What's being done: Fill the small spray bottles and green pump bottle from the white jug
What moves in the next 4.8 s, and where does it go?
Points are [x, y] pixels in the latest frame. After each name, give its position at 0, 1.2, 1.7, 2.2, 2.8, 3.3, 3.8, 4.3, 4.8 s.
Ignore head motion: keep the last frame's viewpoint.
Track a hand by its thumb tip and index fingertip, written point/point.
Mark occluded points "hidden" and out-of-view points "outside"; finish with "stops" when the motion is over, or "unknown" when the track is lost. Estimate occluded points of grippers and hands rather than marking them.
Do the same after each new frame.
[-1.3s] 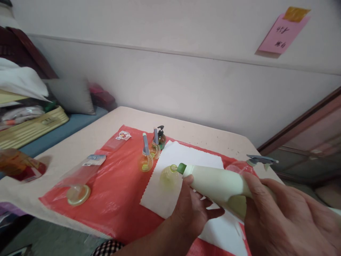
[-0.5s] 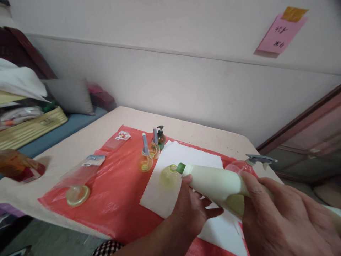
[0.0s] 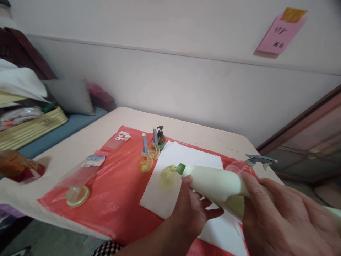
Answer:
white detergent jug: [233, 193] [234, 192] [234, 194] [246, 190] [195, 157] [197, 151] stops
clear yellow spray bottle: [168, 176] [168, 176] [168, 176] [168, 176] [168, 176] [172, 176] [196, 191] [209, 202] [213, 194]
grey trigger spray head: hidden hidden hidden hidden hidden [212, 180] [295, 166] outside [232, 168]
left hand: [191, 174]/[207, 175] [192, 174]/[208, 176] [192, 174]/[206, 175] [188, 162]/[197, 161] [183, 163]/[174, 152] [171, 186]/[168, 167] [191, 204]/[189, 184] [197, 219]/[205, 195] [208, 214]/[211, 181]

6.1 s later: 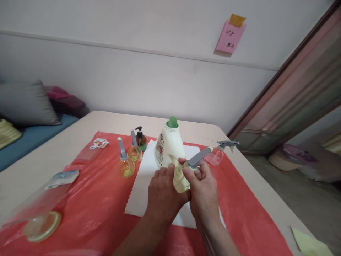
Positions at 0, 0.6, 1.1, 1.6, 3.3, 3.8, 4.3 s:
clear yellow spray bottle: [181, 179] [198, 185] [200, 178] [201, 182] [221, 169] stops
grey trigger spray head: [198, 158] [234, 152] [237, 153] [236, 150] [237, 157] [245, 155] [245, 155]
left hand: [185, 184]/[175, 169] [183, 170]/[179, 163] [199, 195]/[182, 169] [188, 176]/[194, 176] [188, 186]/[187, 185] [124, 155]/[118, 151] [134, 157]/[130, 157]
right hand: [184, 165]/[186, 160] [220, 160]/[213, 160] [227, 158]/[214, 158] [228, 157]/[219, 157] [228, 161]/[235, 160] [234, 154]/[241, 150] [224, 154]/[228, 150]

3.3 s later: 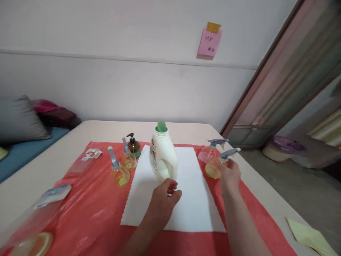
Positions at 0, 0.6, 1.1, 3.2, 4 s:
clear yellow spray bottle: [121, 176] [121, 176] [120, 177] [199, 218] [158, 190]
grey trigger spray head: [113, 158] [113, 158] [117, 157] [210, 155] [250, 145]
left hand: [181, 189]/[180, 187] [114, 164]/[108, 161] [127, 165]/[123, 165] unknown
right hand: [219, 159]/[226, 158] [220, 153]/[227, 148] [210, 153]/[214, 149] [217, 178]/[199, 167] [246, 151]/[238, 151]

